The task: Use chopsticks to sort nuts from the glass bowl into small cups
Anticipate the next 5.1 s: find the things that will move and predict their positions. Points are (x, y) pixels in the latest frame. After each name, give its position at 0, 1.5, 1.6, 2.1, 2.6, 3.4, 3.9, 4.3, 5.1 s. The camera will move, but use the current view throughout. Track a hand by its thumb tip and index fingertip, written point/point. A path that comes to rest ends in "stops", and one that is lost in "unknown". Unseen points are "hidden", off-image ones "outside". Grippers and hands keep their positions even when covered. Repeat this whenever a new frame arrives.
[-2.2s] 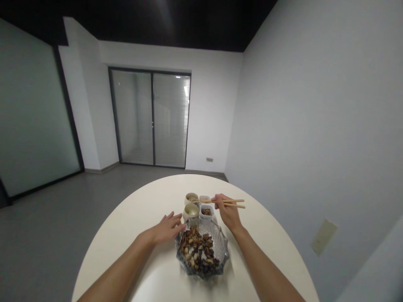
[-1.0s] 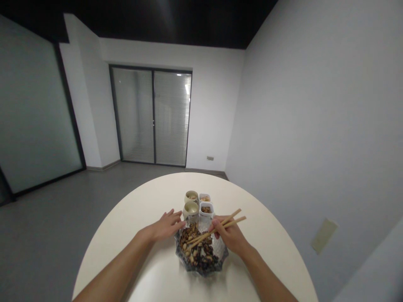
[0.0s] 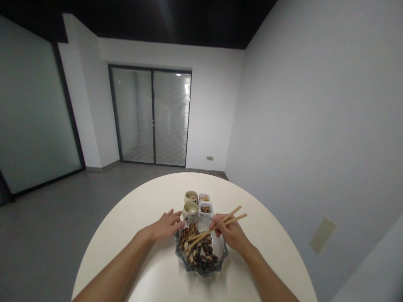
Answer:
pair of wooden chopsticks: (217, 227) (229, 216) (229, 216) (229, 216) (229, 216) (229, 216) (222, 201) (214, 192) (228, 209)
pale nut: hidden (201, 226) (201, 225) (201, 225) (201, 226) (200, 224) (194, 203) (192, 194) hidden
right hand: (213, 216)/(209, 229) (226, 207)/(222, 219) (226, 207)/(222, 218) (227, 207)/(223, 219) (227, 207)/(223, 218) (227, 206)/(222, 216) (219, 193)/(214, 201) (211, 185)/(206, 193) (223, 200)/(216, 208)

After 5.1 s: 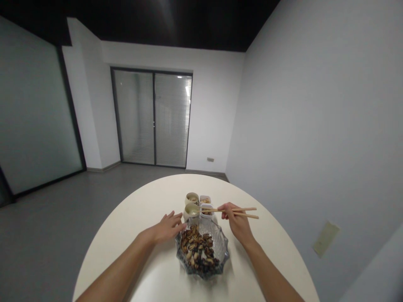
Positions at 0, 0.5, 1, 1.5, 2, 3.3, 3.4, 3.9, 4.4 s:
pair of wooden chopsticks: (229, 211) (224, 224) (222, 225) (222, 227) (224, 225) (237, 213) (237, 213) (240, 216) (229, 224)
right hand: (225, 203)/(218, 211) (222, 212)/(218, 226) (220, 214)/(217, 226) (217, 219)/(216, 232) (220, 217)/(218, 228) (233, 206)/(230, 217) (233, 206)/(231, 217) (236, 207)/(229, 215) (224, 214)/(221, 226)

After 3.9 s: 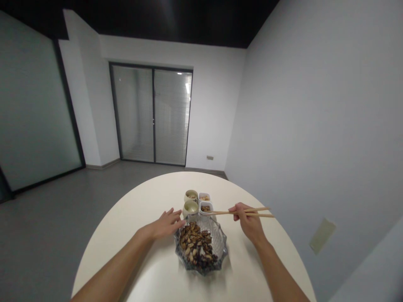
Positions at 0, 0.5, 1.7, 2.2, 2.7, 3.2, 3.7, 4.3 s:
pair of wooden chopsticks: (239, 212) (228, 220) (231, 216) (232, 216) (234, 216) (240, 210) (237, 212) (228, 222)
small dark nut: hidden hidden (201, 220) (201, 221) (202, 219) (209, 206) hidden hidden
right hand: (236, 203)/(229, 212) (223, 211)/(221, 223) (227, 207)/(222, 216) (227, 207)/(222, 216) (230, 207)/(224, 216) (235, 202)/(231, 212) (231, 206)/(230, 216) (223, 212)/(220, 225)

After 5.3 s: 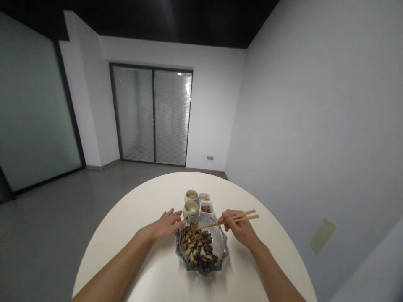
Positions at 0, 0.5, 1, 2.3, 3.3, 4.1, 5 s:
pair of wooden chopsticks: (227, 221) (228, 218) (230, 218) (238, 210) (233, 228) (232, 228) (234, 217)
small dark nut: (197, 229) (200, 223) (201, 223) (209, 205) hidden hidden hidden
pale nut: hidden hidden hidden hidden hidden (209, 255) (206, 226)
right hand: (222, 212)/(219, 226) (224, 210)/(220, 221) (225, 209)/(222, 220) (233, 203)/(232, 216) (231, 210)/(229, 229) (230, 209)/(229, 227) (232, 207)/(227, 218)

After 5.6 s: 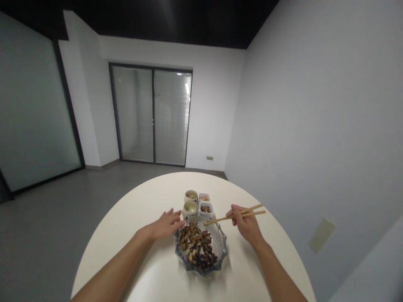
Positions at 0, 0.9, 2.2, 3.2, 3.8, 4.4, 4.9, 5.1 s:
pair of wooden chopsticks: (234, 216) (229, 214) (214, 195) (218, 226) (220, 229) (227, 225) (224, 227) (229, 225)
pale nut: (205, 223) (197, 215) hidden hidden hidden hidden hidden hidden
right hand: (232, 205)/(226, 215) (225, 205)/(219, 215) (210, 191)/(205, 195) (215, 215)/(213, 228) (217, 216)/(214, 231) (224, 210)/(221, 227) (222, 212)/(218, 228) (228, 208)/(224, 226)

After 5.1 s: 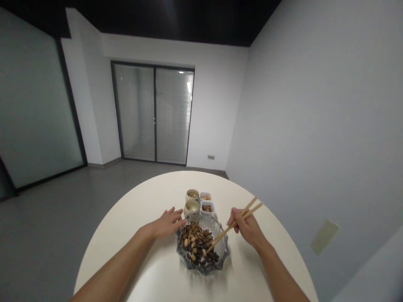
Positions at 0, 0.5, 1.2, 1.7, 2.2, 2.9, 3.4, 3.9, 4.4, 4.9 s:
pair of wooden chopsticks: (233, 225) (231, 226) (231, 218) (232, 218) (231, 217) (230, 220) (230, 219) (233, 212) (219, 192) (213, 192)
pale nut: (205, 253) (203, 249) (203, 224) (203, 223) (201, 225) (203, 230) (203, 229) (198, 216) (194, 190) hidden
right hand: (232, 207)/(227, 225) (228, 210)/(224, 228) (227, 208)/(223, 219) (227, 208)/(223, 219) (228, 208)/(225, 219) (226, 210)/(224, 222) (226, 210)/(224, 222) (231, 203)/(225, 213) (216, 185)/(211, 193) (212, 187)/(211, 197)

